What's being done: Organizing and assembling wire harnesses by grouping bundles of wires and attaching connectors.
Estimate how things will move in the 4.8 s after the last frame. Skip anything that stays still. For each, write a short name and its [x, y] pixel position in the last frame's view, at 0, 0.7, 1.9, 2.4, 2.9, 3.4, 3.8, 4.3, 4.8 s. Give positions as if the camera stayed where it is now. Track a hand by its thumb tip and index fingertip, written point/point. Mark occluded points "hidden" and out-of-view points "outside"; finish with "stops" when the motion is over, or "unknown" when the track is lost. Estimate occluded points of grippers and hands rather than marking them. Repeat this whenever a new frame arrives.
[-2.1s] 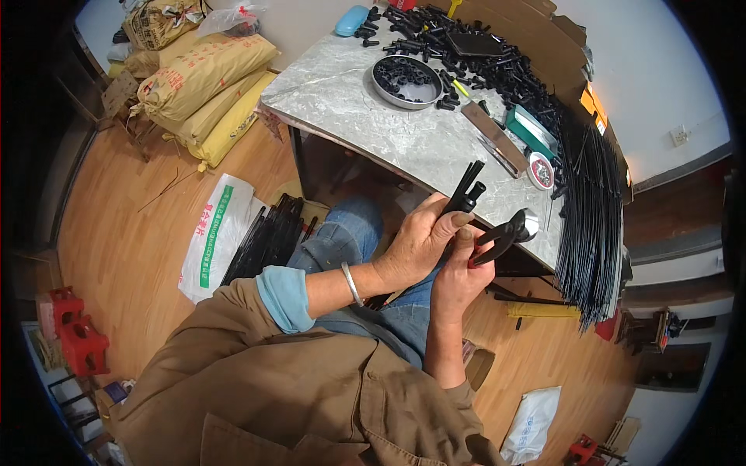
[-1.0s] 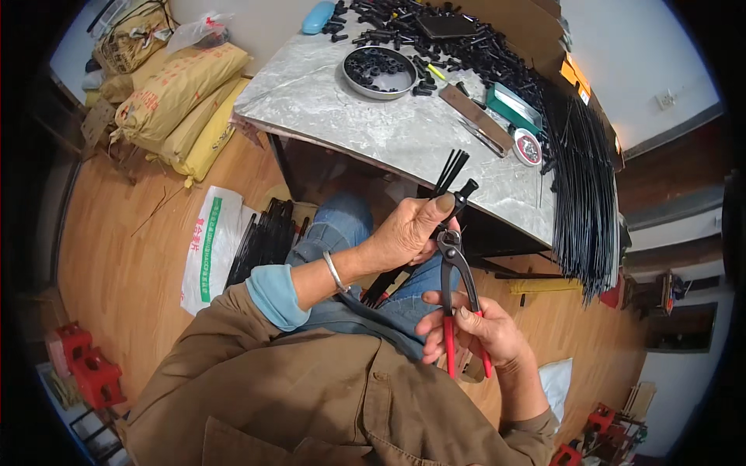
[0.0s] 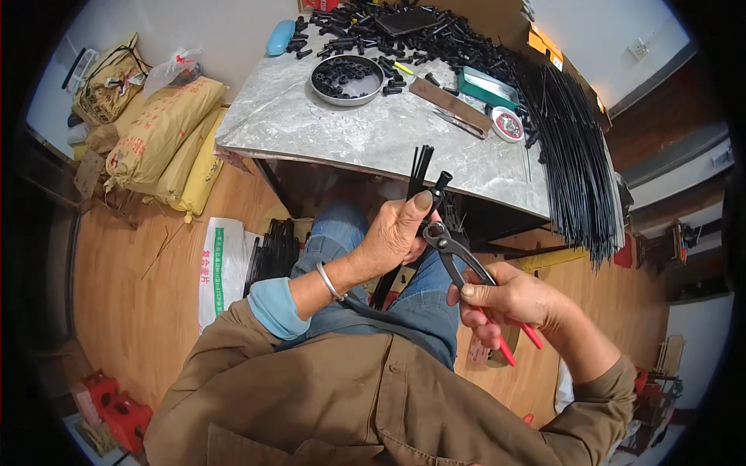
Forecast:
red-handled pincer pliers: [472, 280] [481, 275] [458, 151] [470, 158] stops
black rib bundle with plastic connector: [400, 239] [404, 235] [386, 188] [453, 243] [429, 259] [413, 255] [410, 261] [402, 250] [400, 230]
left hand: [423, 196]/[433, 230] [423, 186]/[436, 224] [413, 126]/[402, 150] [351, 168]/[379, 188] [477, 230]/[473, 207] [438, 205]/[424, 207] [450, 211]/[437, 221] [432, 173]/[425, 183] [342, 95]/[337, 91]
right hand: [464, 290]/[456, 304] [471, 286]/[459, 290] [447, 161]/[468, 151] [530, 270]/[510, 255] [418, 233]/[426, 226] [430, 219]/[433, 220] [440, 222]/[442, 229] [422, 213]/[418, 210] [415, 205]/[414, 209]

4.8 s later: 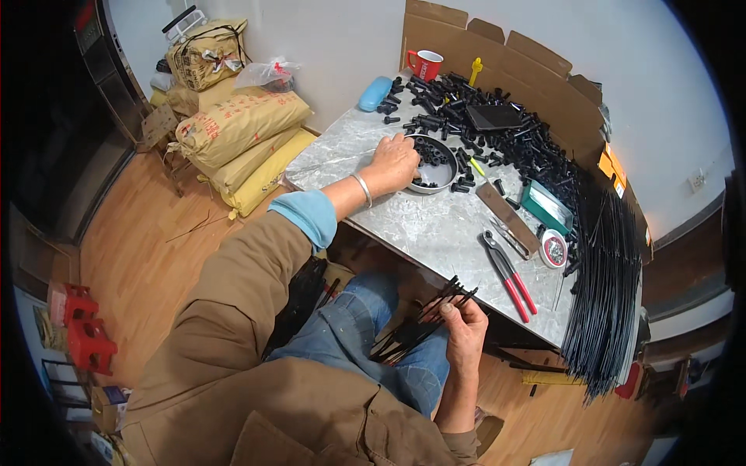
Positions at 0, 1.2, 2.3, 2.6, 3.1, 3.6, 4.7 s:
black rib bundle with plastic connector: [422, 322] [427, 330] [432, 331] [432, 331] [435, 333] [432, 332] [422, 336]
small black plastic cap: hidden [464, 282] [468, 285] [471, 285] [473, 288] [478, 288] [467, 283]
left hand: [415, 174]/[412, 168] [466, 272]/[472, 280] [478, 269]/[468, 278] [481, 268]/[471, 279] [481, 289]/[479, 284] [479, 298]/[483, 286] [468, 295]/[467, 279]
right hand: [444, 305]/[441, 308] [451, 307]/[441, 308] [450, 307]/[443, 312] [451, 306]/[444, 311] [456, 305]/[449, 311] [459, 305]/[452, 306] [450, 299]/[447, 314]

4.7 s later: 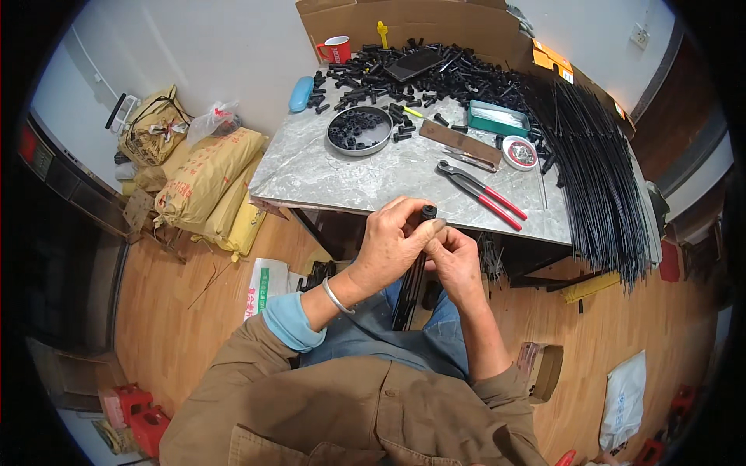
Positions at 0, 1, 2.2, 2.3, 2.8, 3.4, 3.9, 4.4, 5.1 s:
red-handled pincer pliers: [481, 193] [481, 193] [464, 183] [467, 182] [446, 230] [421, 284] [415, 295] [424, 297] [409, 295]
black rib bundle with plastic connector: [410, 280] [404, 284] [370, 286] [367, 286] [364, 292] [366, 296] [362, 301] [359, 295] [358, 293]
small black plastic cap: [429, 212] [409, 223] hidden hidden hidden hidden hidden hidden hidden
left hand: [434, 223]/[428, 209] [419, 226]/[424, 233] [360, 218]/[389, 242] [351, 216]/[386, 239] [356, 209]/[394, 237] [372, 211]/[400, 238] [371, 217]/[400, 247] [370, 221]/[398, 253] [368, 218]/[398, 255]
right hand: [422, 235]/[428, 251] [422, 249]/[425, 256] [477, 193]/[487, 199] [484, 194]/[495, 197] [465, 244]/[477, 235] [437, 307]/[440, 297] [430, 317]/[433, 319] [434, 322]/[439, 315] [422, 300]/[418, 309]

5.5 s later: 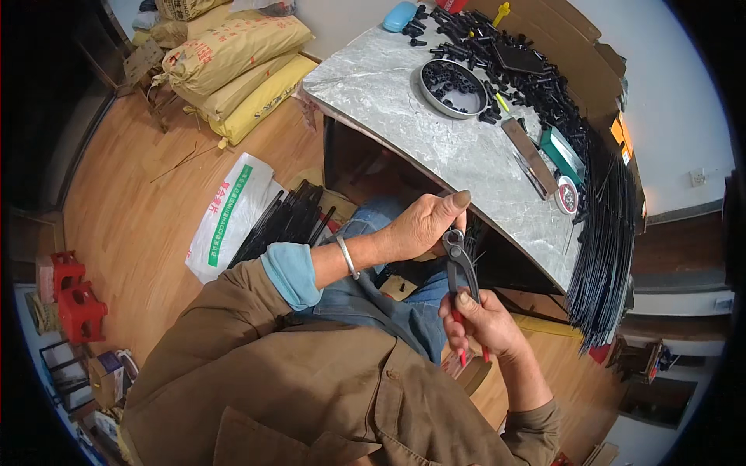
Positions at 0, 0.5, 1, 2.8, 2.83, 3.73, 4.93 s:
red-handled pincer pliers: [463, 288] [493, 248] [564, 181] [543, 222] [539, 222] [503, 201] [496, 222]
black rib bundle with plastic connector: [402, 259] [399, 250] [407, 235] [433, 256] [429, 258] [438, 261] [409, 267]
left hand: [463, 194]/[451, 242] [443, 174]/[449, 219] [442, 168]/[447, 217] [487, 215]/[499, 221] [490, 216]/[501, 217] [463, 207]/[470, 194] [462, 207]/[479, 206]
right hand: [461, 296]/[444, 313] [501, 251]/[506, 249] [565, 191]/[568, 190] [547, 202]/[537, 214] [538, 207]/[526, 220] [488, 203]/[487, 205] [473, 218]/[460, 220]

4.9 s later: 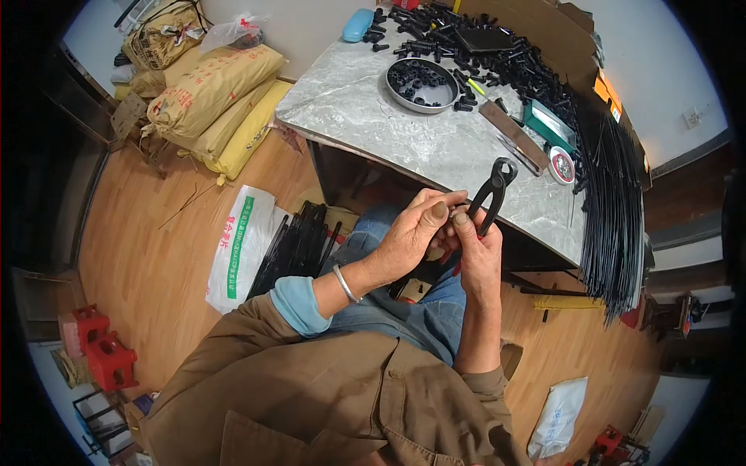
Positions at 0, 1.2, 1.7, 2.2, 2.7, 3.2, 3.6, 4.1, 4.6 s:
red-handled pincer pliers: [484, 212] [467, 278] [483, 283] [503, 206] [529, 213] stops
black rib bundle with plastic connector: [410, 270] [399, 274] [400, 275] [378, 171] [286, 260] [286, 260] hidden hidden hidden
loose bunch of thin black ribs: hidden hidden hidden hidden hidden [605, 176] [642, 155] [618, 207] [654, 207]
left hand: [443, 203]/[465, 199] [441, 195]/[442, 238] [447, 192]/[447, 238] [289, 29]/[329, 33] [268, 173]/[264, 175] [296, 220]/[286, 211] [341, 222]/[339, 219] [329, 237]/[327, 231] [339, 239]/[337, 231]
right hand: [460, 212]/[449, 216] [453, 289]/[457, 295] [469, 292]/[466, 290] [490, 221]/[508, 217] [546, 196]/[555, 191] [597, 191]/[604, 195] [646, 188]/[650, 192] [617, 209]/[624, 213] [648, 201]/[656, 199]

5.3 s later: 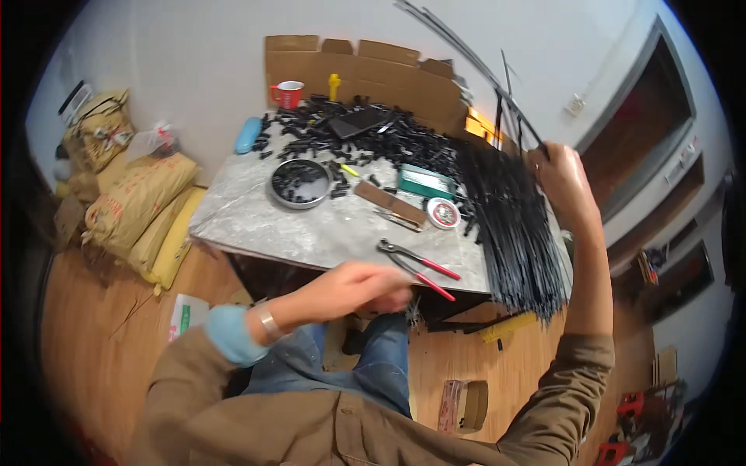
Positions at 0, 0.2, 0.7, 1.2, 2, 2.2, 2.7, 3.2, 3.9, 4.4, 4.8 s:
loose bunch of thin black ribs: [513, 107] [431, 163] [400, 66] [370, 152] [386, 165] [394, 161] [410, 175] [386, 173] [382, 167] [415, 186] [400, 178]
single thin black rib: hidden hidden hidden hidden [492, 194] [511, 195] [436, 174] [515, 160] [522, 164] [425, 188] hidden
left hand: [396, 280]/[411, 284] [463, 191]/[471, 208] [418, 86]/[424, 109] [386, 105]/[396, 118] [392, 118]/[410, 141] [397, 122]/[413, 137] [419, 151]/[427, 152] [396, 140]/[404, 143] [392, 140]/[403, 145] [432, 159]/[435, 168] [415, 159]/[422, 158]
right hand: [542, 155]/[550, 165] [467, 198]/[476, 194] [364, 183]/[359, 197] [440, 219]/[433, 220] [503, 221]/[508, 226] [507, 212]/[503, 216] [421, 193]/[418, 203] [510, 148]/[503, 158] [518, 154]/[511, 164] [414, 218]/[419, 235] [416, 273]/[424, 258]

